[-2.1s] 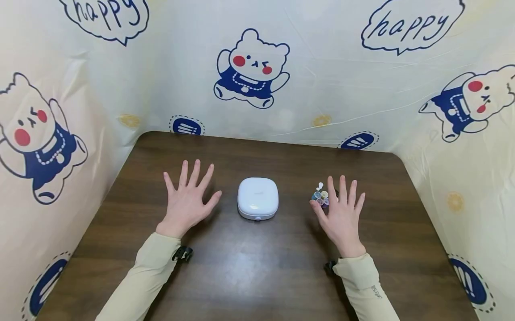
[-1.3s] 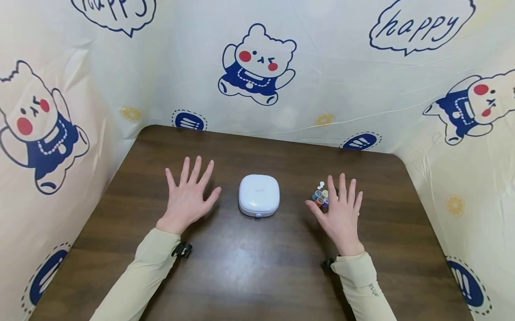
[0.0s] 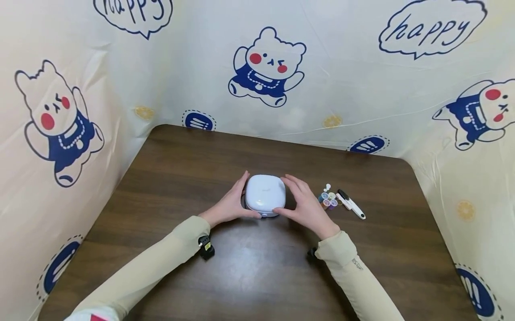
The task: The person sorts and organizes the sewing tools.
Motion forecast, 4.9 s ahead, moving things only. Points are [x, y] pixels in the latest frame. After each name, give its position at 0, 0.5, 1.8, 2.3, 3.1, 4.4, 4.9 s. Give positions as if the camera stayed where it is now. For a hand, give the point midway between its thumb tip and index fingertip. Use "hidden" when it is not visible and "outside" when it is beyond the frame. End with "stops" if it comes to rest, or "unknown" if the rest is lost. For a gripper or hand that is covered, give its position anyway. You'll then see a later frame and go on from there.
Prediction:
right hand: [270, 195] [264, 196] [261, 194] [259, 194] [259, 194] [264, 180] [274, 166]

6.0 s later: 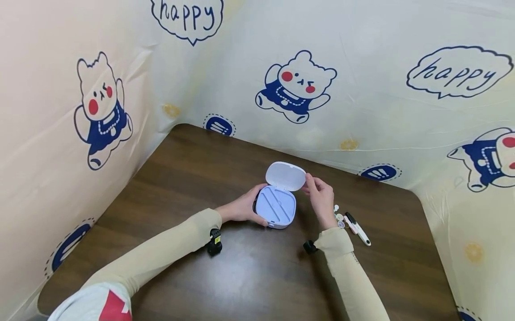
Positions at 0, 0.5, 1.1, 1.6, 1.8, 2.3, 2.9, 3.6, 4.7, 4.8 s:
pale lavender sewing box with hinged lid: [278, 200] [278, 199] [279, 195] [280, 194] [279, 194] [280, 194] [281, 188] [283, 185] [271, 199] [269, 199]
lavender-blue inner tray: [276, 206] [276, 206] [276, 206] [276, 206] [276, 206] [275, 206] [275, 205] [275, 205] [289, 203] [292, 204]
right hand: [298, 176] [295, 179] [292, 193] [278, 209] [274, 212] [274, 212] [274, 212] [275, 211] [288, 210] [290, 211]

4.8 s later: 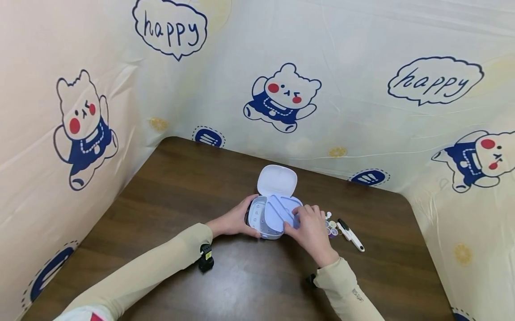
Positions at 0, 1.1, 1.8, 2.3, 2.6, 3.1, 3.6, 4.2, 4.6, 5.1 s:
pale lavender sewing box with hinged lid: [261, 209] hidden [270, 210] stops
lavender-blue inner tray: [283, 213] [319, 217] [346, 221] [364, 223] [371, 225] [377, 229] [379, 233] stops
right hand: [282, 220] [318, 225] [345, 229] [362, 232] [369, 233] [374, 238] [376, 241] [376, 238] [378, 235] [356, 229]

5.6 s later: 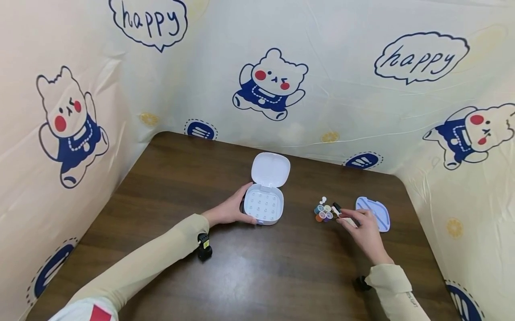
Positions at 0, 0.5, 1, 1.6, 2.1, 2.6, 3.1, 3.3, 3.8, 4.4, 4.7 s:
purple thread spool: [328, 217] [328, 217] [328, 216] [328, 216] [330, 215] [330, 215] [328, 213] [324, 211] [315, 208] [304, 205] [298, 203]
right hand: [333, 217] [323, 219] [321, 217] [321, 216] [323, 216] [325, 216] [322, 214] [318, 213] [309, 209] [297, 206] [292, 204]

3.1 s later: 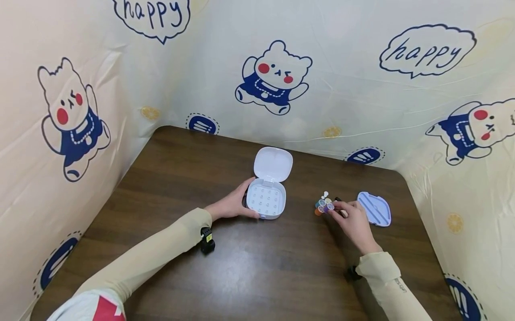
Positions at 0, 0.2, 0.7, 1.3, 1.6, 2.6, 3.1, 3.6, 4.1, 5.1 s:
purple thread spool: [330, 208] [327, 207] [317, 204] [306, 200] [300, 198] [288, 191] [283, 190] [279, 190] stops
right hand: [324, 209] [320, 208] [311, 205] [300, 201] [294, 199] [280, 193] [276, 191] [273, 191] stops

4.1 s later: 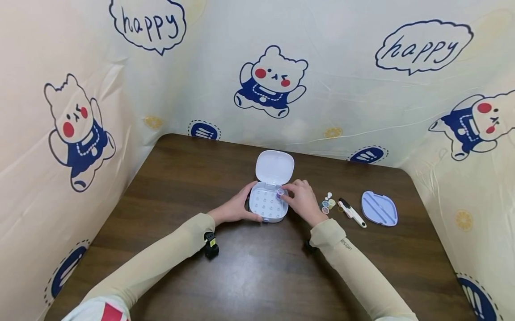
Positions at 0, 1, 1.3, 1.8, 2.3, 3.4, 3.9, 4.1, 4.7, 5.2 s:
right hand: [273, 193] [273, 194] [272, 194] [280, 191] [290, 193] [318, 209] [319, 212] stops

